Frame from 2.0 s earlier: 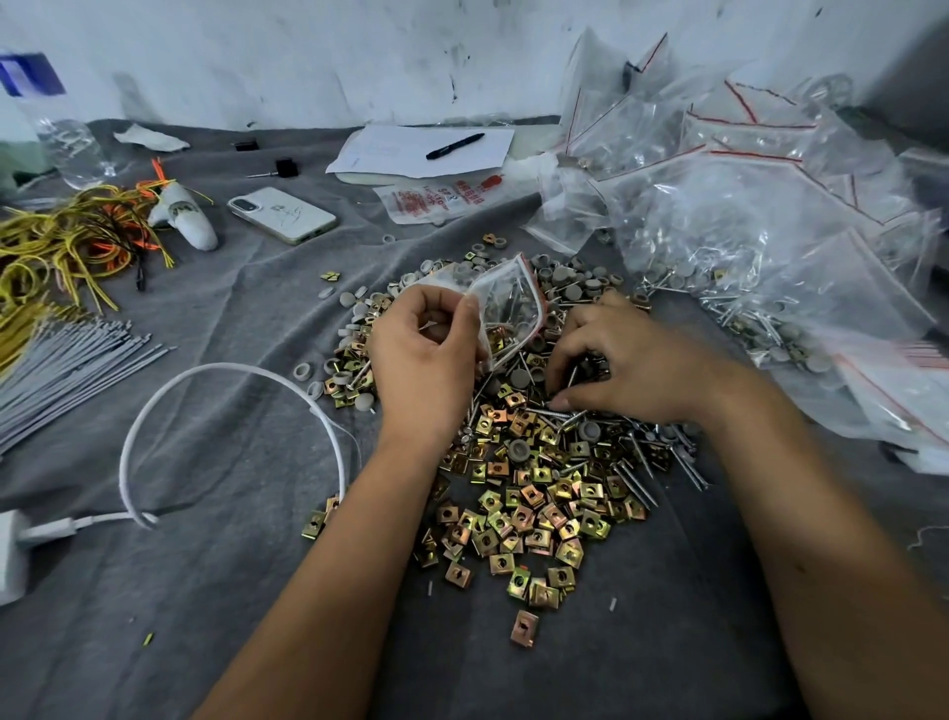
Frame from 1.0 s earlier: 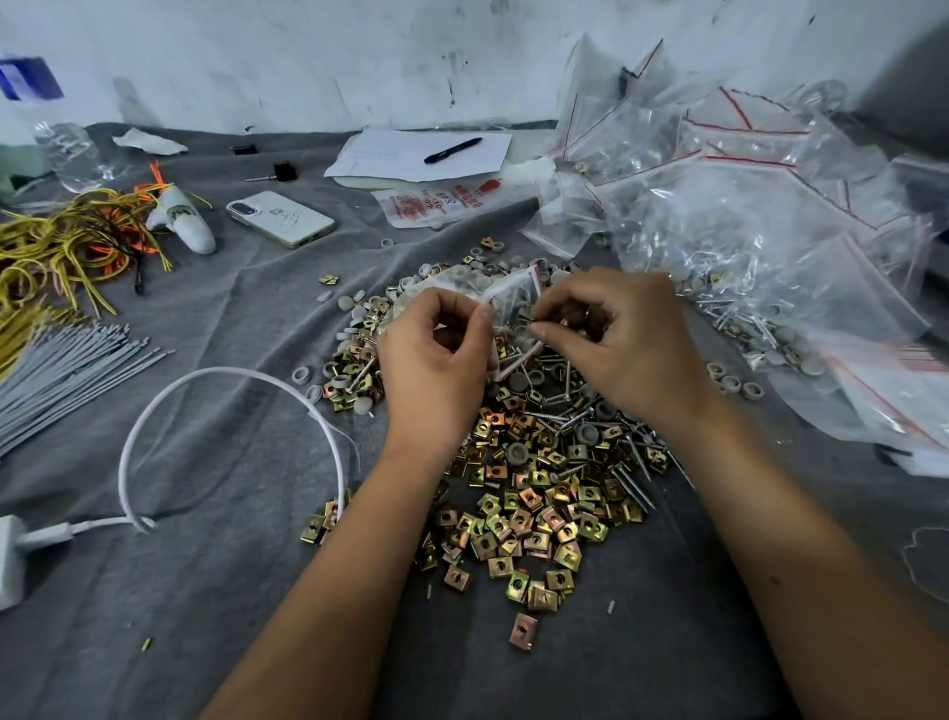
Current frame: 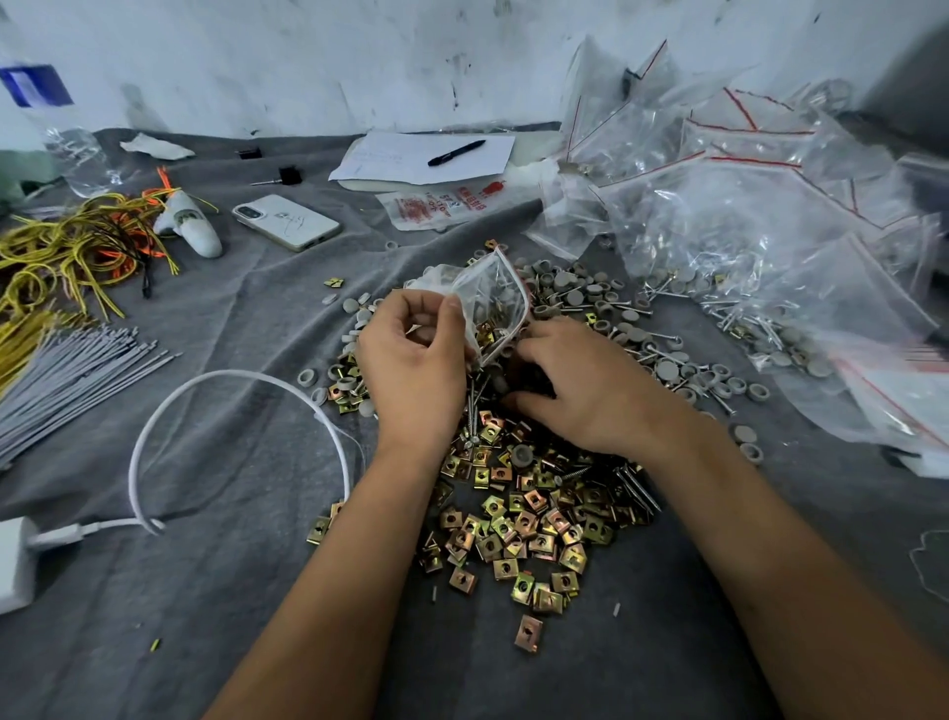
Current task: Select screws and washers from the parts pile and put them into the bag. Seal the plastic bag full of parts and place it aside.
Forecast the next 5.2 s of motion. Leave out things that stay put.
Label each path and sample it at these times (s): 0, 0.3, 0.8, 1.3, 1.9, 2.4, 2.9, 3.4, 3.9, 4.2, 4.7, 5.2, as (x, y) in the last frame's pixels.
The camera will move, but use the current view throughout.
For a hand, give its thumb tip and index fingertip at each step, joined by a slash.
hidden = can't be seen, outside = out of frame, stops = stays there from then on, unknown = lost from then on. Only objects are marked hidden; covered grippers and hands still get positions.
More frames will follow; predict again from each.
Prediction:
clear zip bag of parts with red seal: (480, 301) (486, 302) (508, 310) (520, 332) (562, 278) (504, 304) (536, 321) (535, 335) (544, 336) (544, 371) (541, 367) (551, 381)
left hand: (447, 299)/(454, 314) (453, 300)/(460, 314) (479, 307)/(480, 321) (460, 278)/(479, 304) (486, 265)/(526, 275) (433, 296)/(462, 282) (458, 288)/(473, 289) (454, 276)/(464, 276) (455, 280)/(444, 267) (528, 309)/(495, 312) (518, 314)/(509, 323) (530, 338)/(526, 332)
right hand: (500, 393)/(514, 372) (550, 298)/(545, 308) (572, 291)/(556, 274) (540, 323)/(562, 311) (571, 162)/(569, 130) (546, 336)/(544, 340) (578, 280)/(561, 306) (578, 287)/(562, 300) (589, 282)/(589, 285) (540, 322)/(535, 312) (545, 323)/(540, 316) (537, 323)/(543, 315)

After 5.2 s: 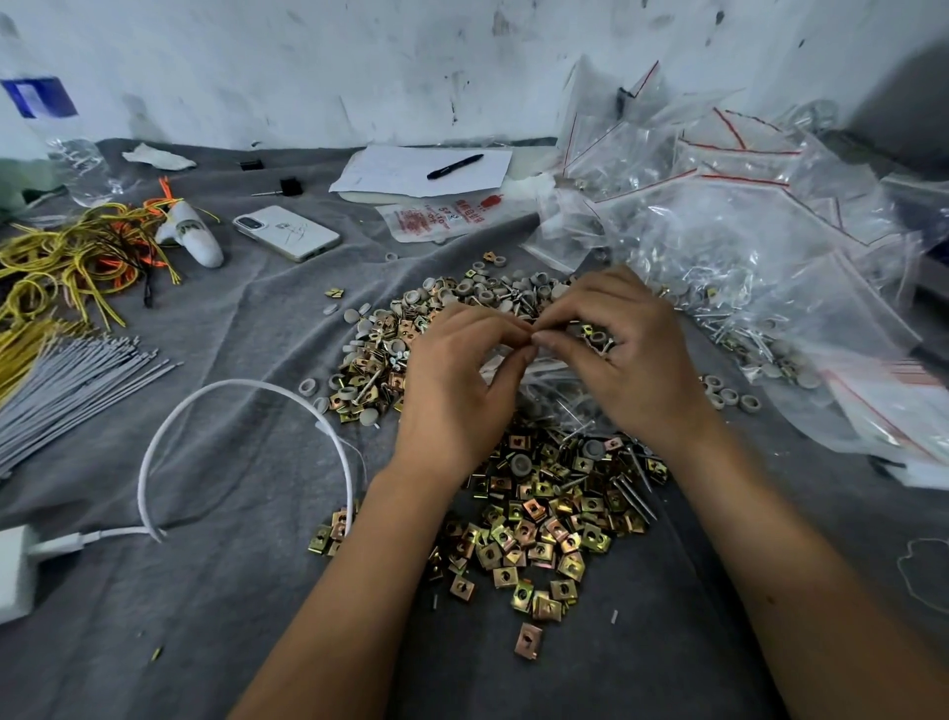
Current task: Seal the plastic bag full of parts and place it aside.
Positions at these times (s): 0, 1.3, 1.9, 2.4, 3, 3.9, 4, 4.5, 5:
clear zip bag of parts with red seal: (549, 392) (537, 391) (543, 386) (549, 380) (547, 386) (543, 391) (545, 387) (536, 372) (662, 202)
left hand: (529, 349)/(524, 343) (517, 341)/(507, 344) (498, 348)/(505, 342) (497, 337)/(492, 335) (503, 338)/(498, 330) (508, 349)/(508, 347) (505, 346)/(502, 349) (504, 315)/(496, 322) (666, 163)/(593, 141)
right hand: (536, 335)/(541, 327) (544, 329)/(548, 328) (561, 323)/(564, 319) (573, 318)/(573, 310) (564, 339)/(566, 325) (550, 346)/(554, 332) (558, 341)/(561, 325) (565, 320)/(573, 310) (706, 216)/(692, 237)

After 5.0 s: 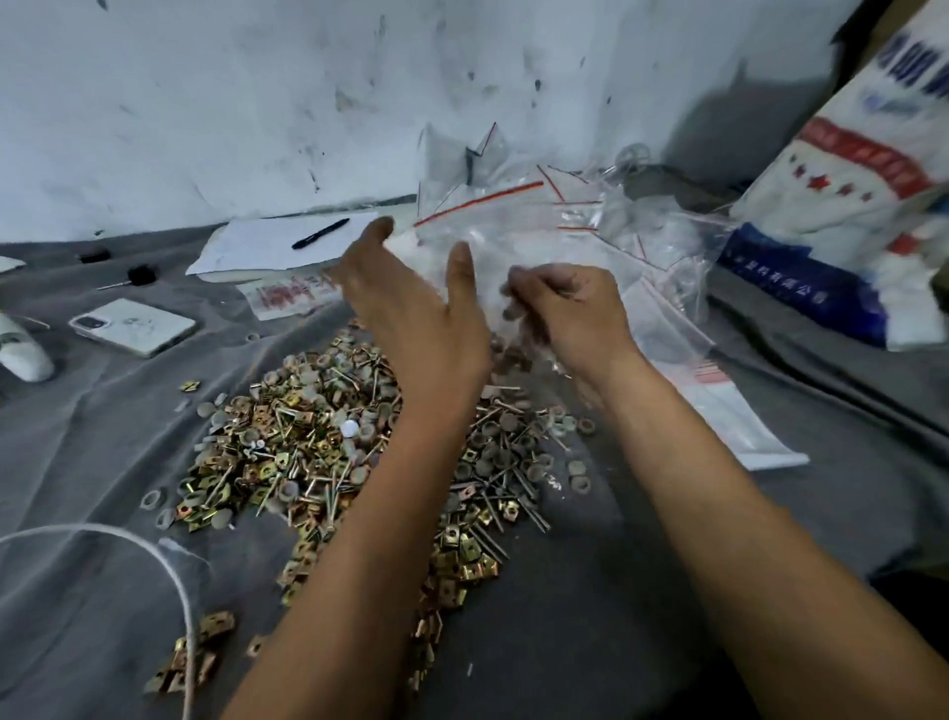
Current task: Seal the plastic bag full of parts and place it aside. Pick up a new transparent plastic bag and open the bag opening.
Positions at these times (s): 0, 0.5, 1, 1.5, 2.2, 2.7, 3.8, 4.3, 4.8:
clear zip bag of parts with red seal: (489, 260) (556, 300) stops
new clear zip bag with red seal: (727, 416) (711, 418) (607, 356) (341, 384) (332, 414) (345, 397) (367, 400) (387, 392) (388, 387)
left hand: (455, 244)/(395, 228) (606, 360)/(605, 340) (510, 322)/(521, 326) (300, 387)/(311, 403) (322, 401)/(326, 416) (347, 400)/(356, 396) (357, 406)/(364, 403) (364, 424)/(391, 405) (376, 416)/(377, 400)
right hand: (511, 276)/(503, 295) (669, 406)/(706, 390) (582, 320)/(614, 337) (338, 369)/(314, 382) (319, 437)/(347, 414) (362, 404)/(376, 402) (379, 406)/(369, 419) (377, 406)/(376, 414) (381, 399)/(381, 415)

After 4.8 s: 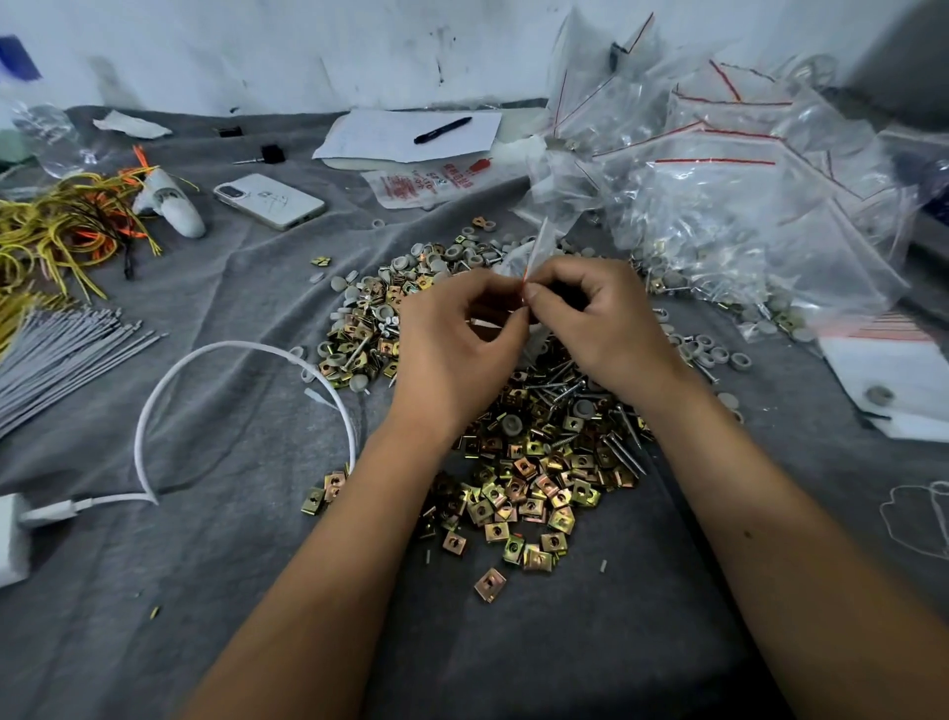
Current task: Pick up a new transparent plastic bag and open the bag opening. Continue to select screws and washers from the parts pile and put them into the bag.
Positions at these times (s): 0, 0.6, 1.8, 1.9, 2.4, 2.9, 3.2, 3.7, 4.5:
new clear zip bag with red seal: (526, 282) (502, 274) (486, 269) (484, 267) (515, 262) (475, 240) (493, 247) (487, 219) (474, 288)
left hand: (519, 306)/(523, 288) (514, 308)/(496, 296) (522, 291)/(505, 314) (519, 284)/(501, 315) (476, 279)/(474, 305) (495, 278)/(483, 294) (504, 291)/(490, 298) (434, 257)/(446, 265) (463, 292)/(463, 296)
right hand: (526, 290)/(522, 307) (509, 277)/(516, 316) (523, 280)/(519, 301) (523, 280)/(519, 300) (580, 273)/(589, 290) (516, 260)/(512, 280) (519, 286)/(519, 283) (498, 312)/(525, 272) (552, 268)/(552, 260)

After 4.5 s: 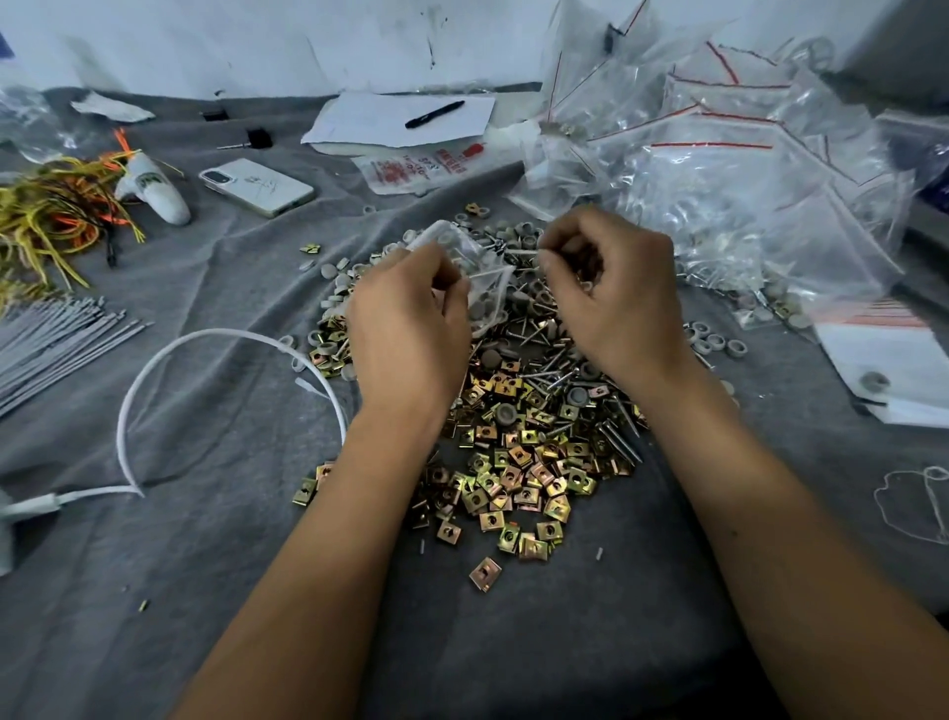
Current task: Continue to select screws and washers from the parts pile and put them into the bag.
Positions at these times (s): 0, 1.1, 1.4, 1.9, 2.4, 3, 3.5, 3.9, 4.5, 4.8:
new clear zip bag with red seal: (467, 275) (467, 265) (474, 280) (491, 286) (474, 280) (447, 273) (433, 267) (472, 277) stops
thin silver screw: hidden hidden (525, 377) (498, 289) hidden hidden hidden hidden hidden hidden
thin silver screw: hidden hidden hidden hidden hidden hidden (461, 368) (477, 282) (480, 297) (481, 295)
left hand: (456, 279)/(456, 282) (430, 256)/(432, 272) (444, 269)/(446, 282) (478, 275)/(472, 287) (446, 258)/(449, 266) (419, 252)/(420, 258) (401, 245)/(401, 255) (455, 261)/(456, 271) (448, 255)/(447, 266) (429, 241)/(432, 249)
right hand: (546, 254)/(547, 246) (529, 261)/(536, 264) (524, 379)/(528, 360) (510, 290)/(503, 277) (507, 281)/(518, 272) (455, 408)/(451, 341) (461, 371)/(463, 361) (499, 281)/(497, 268) (512, 257)/(513, 246) (517, 276)/(536, 248)

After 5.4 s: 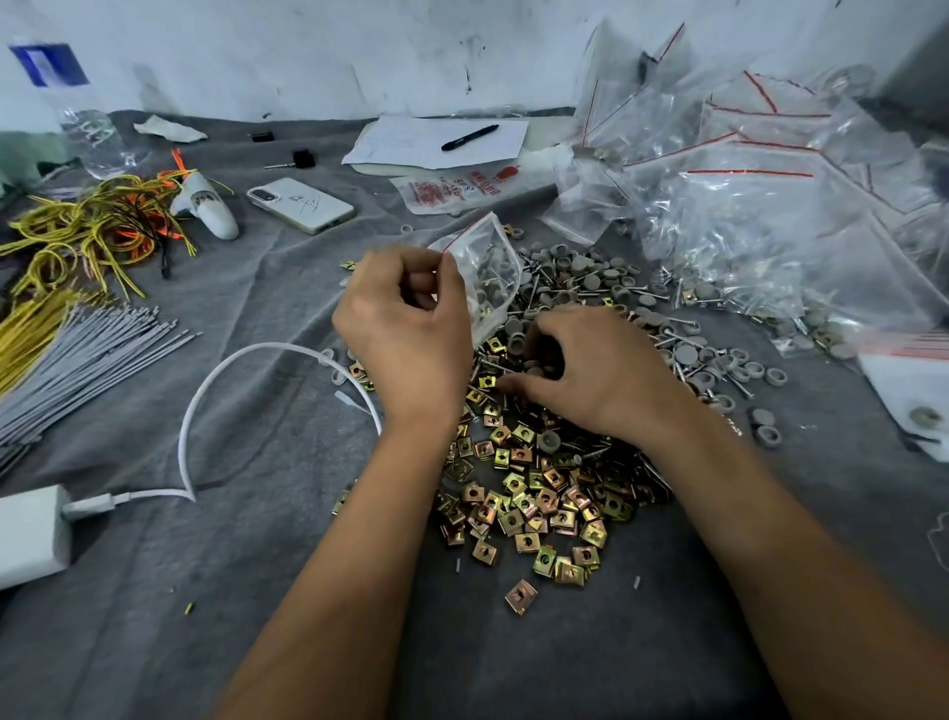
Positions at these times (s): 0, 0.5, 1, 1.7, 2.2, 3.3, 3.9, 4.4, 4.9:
new clear zip bag with red seal: (480, 273) (487, 280) (505, 296) (478, 282) (499, 290) (500, 285) (503, 291) (506, 295) (515, 294)
thin silver screw: hidden (534, 347) (523, 309) hidden hidden hidden hidden hidden hidden
round grey plastic washer: (549, 442) (549, 442) (549, 442) (549, 442) (549, 442) (549, 442) (549, 442) (547, 432) (564, 299)
left hand: (441, 261)/(445, 273) (453, 268)/(457, 277) (499, 284)/(500, 294) (445, 268)/(450, 278) (484, 282)/(488, 289) (497, 288)/(498, 298) (496, 286)/(497, 296) (488, 283)/(493, 294) (510, 290)/(508, 302)
right hand: (491, 382)/(536, 364) (524, 338)/(533, 341) (538, 298)/(539, 290) (483, 412)/(514, 397) (566, 301)/(568, 298) (540, 333)/(545, 309) (536, 335)/(548, 322) (541, 444)/(532, 419) (556, 308)/(563, 284)

